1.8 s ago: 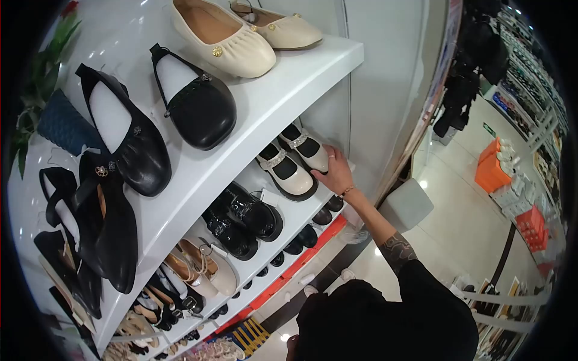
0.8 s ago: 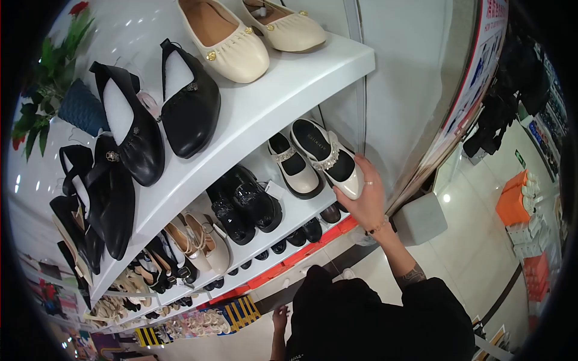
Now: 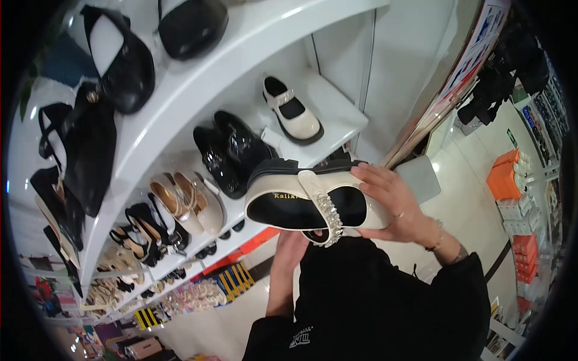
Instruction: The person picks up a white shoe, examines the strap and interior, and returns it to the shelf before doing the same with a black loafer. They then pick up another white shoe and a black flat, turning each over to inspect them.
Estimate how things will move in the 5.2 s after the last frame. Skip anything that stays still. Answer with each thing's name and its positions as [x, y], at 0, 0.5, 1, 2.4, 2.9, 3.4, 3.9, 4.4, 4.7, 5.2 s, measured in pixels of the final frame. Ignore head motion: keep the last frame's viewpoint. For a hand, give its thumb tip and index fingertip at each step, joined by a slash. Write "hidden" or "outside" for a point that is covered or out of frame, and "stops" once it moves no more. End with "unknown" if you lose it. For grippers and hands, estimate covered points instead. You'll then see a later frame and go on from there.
white Mary Jane shoe with jeweled strap: [314, 200] [310, 276] [308, 290] [197, 291] [188, 299] [185, 298] [189, 290] [212, 276] [242, 261] [275, 251]
left hand: [299, 224]/[303, 203] [274, 246]/[300, 254] [277, 285]/[308, 269] [214, 307]/[208, 290] [206, 315]/[201, 299] [204, 317]/[198, 297] [209, 313]/[203, 282] [231, 310]/[225, 271] [259, 288]/[253, 246] [291, 278]/[283, 236]
right hand: [361, 224]/[362, 181] [362, 270]/[327, 260] [343, 264]/[312, 273] [220, 312]/[212, 283] [205, 322]/[193, 315] [204, 327]/[190, 310] [209, 312]/[195, 288] [247, 304]/[240, 282] [277, 292]/[283, 265] [317, 286]/[331, 252]

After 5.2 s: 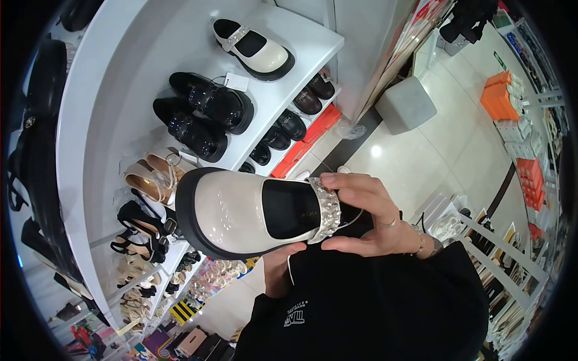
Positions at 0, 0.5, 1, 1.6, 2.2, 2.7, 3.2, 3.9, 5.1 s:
white Mary Jane shoe with jeweled strap: [264, 212] [300, 210] [288, 182] [231, 218] [219, 249] [217, 247] [214, 246] [208, 225] [260, 191]
left hand: [295, 239]/[274, 189] [314, 217]/[287, 175] [309, 182]/[283, 147] [225, 241]/[227, 189] [218, 237]/[213, 208] [208, 241]/[210, 213] [213, 245]/[207, 210] [194, 233]/[213, 198] [254, 204]/[234, 191]
right hand: [327, 245]/[334, 198] [369, 231]/[374, 184] [361, 194]/[372, 135] [317, 238]/[310, 183] [269, 265]/[246, 241] [267, 268]/[257, 264] [261, 271]/[242, 248] [269, 289]/[247, 255] [289, 188]/[280, 193]

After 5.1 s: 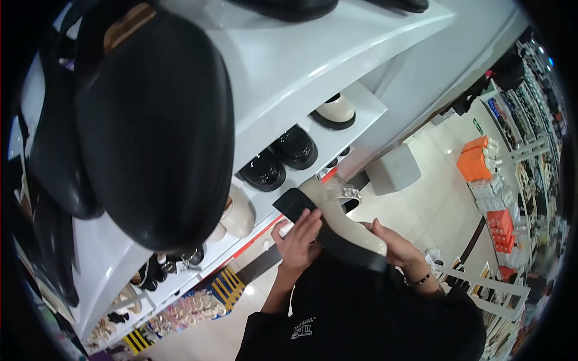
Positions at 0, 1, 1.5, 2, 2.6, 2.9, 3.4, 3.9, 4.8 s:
white Mary Jane shoe with jeweled strap: [332, 222] [384, 101] [356, 95] [360, 91] [344, 76] stops
white Mary Jane shoe with jeweled strap and heel tag: [333, 110] [333, 110] [333, 110] [333, 110] [333, 110] [321, 90] [347, 108] [380, 205] [376, 256]
left hand: [323, 234]/[317, 219] [366, 152]/[352, 127] [345, 121]/[328, 107] [348, 120]/[323, 106] [336, 120]/[319, 109] [338, 124]/[323, 110] [352, 169]/[338, 158] [363, 232]/[357, 233] [362, 255]/[345, 253]
right hand: [373, 218]/[347, 226] [393, 122]/[401, 102] [346, 94]/[354, 72] [351, 90]/[360, 68] [344, 109]/[344, 92] [326, 118]/[337, 87] [350, 135]/[365, 102] [402, 235]/[401, 199] [423, 257]/[404, 244]

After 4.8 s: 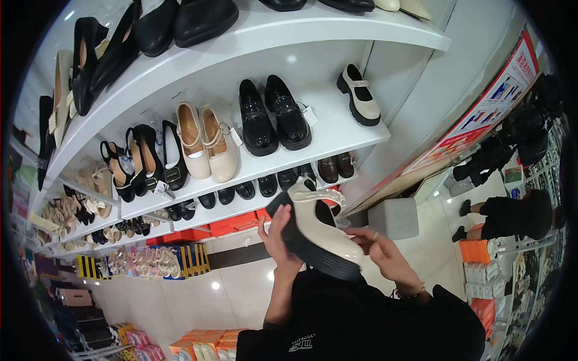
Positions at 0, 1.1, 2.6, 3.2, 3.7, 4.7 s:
white Mary Jane shoe with jeweled strap and heel tag: [316, 230] [274, 248] [264, 260] [252, 258] [243, 262] [253, 240]
left hand: [307, 231]/[289, 213] [265, 245]/[298, 223] [253, 251]/[291, 230] [242, 260]/[261, 237] [240, 273]/[247, 245] [238, 248]/[268, 225]
right hand: [363, 247]/[349, 231] [327, 319]/[328, 268] [317, 299]/[322, 279] [322, 289]/[323, 267] [307, 283]/[314, 254] [320, 306]/[318, 257]

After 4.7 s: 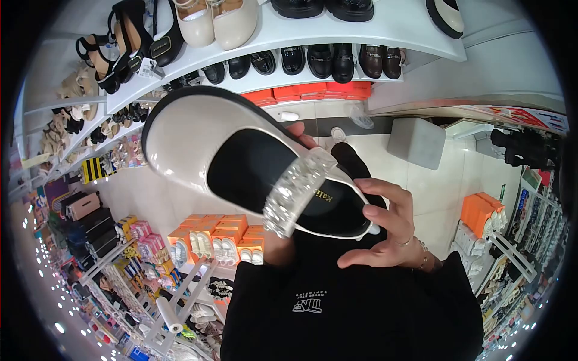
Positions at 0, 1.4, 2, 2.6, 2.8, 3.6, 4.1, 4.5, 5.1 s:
white Mary Jane shoe with jeweled strap and heel tag: [257, 167] [442, 58] [433, 21] [419, 47] [453, 57] [507, 99] [529, 107] [487, 75] [457, 79]
left hand: [236, 156]/[289, 124] [441, 95]/[413, 45] [442, 63]/[408, 17] [405, 45]/[439, 44] [443, 69]/[471, 80] [482, 106]/[490, 126] [486, 105]/[496, 121] [452, 73]/[487, 97] [423, 73]/[461, 89]
right hand: [339, 264]/[364, 206] [482, 140]/[502, 109] [491, 98]/[501, 64] [540, 121]/[508, 76] [528, 112]/[532, 72] unknown

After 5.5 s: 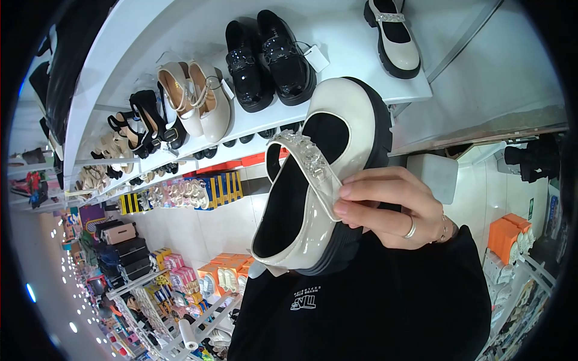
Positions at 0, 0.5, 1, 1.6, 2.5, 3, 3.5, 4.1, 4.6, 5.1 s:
white Mary Jane shoe with jeweled strap and heel tag: [321, 176] [330, 175] [332, 169] [335, 166] [337, 151] [376, 136] [376, 58] [357, 44] [356, 46] [354, 38]
left hand: [301, 170]/[349, 167] [306, 165]/[354, 158] [309, 156]/[356, 149] [306, 153]/[350, 143] [293, 153]/[343, 127] [355, 138]/[348, 120] [347, 96]/[330, 65] [344, 81]/[333, 55] [343, 80]/[333, 54] [344, 101]/[325, 80]
right hand: [348, 211]/[341, 212] [358, 236]/[359, 209] [372, 252]/[370, 191] [380, 251]/[375, 202] [454, 181]/[414, 139] [437, 148]/[400, 127] [374, 99]/[394, 65] [346, 58]/[365, 34] [344, 57]/[364, 31] [335, 83]/[341, 60]

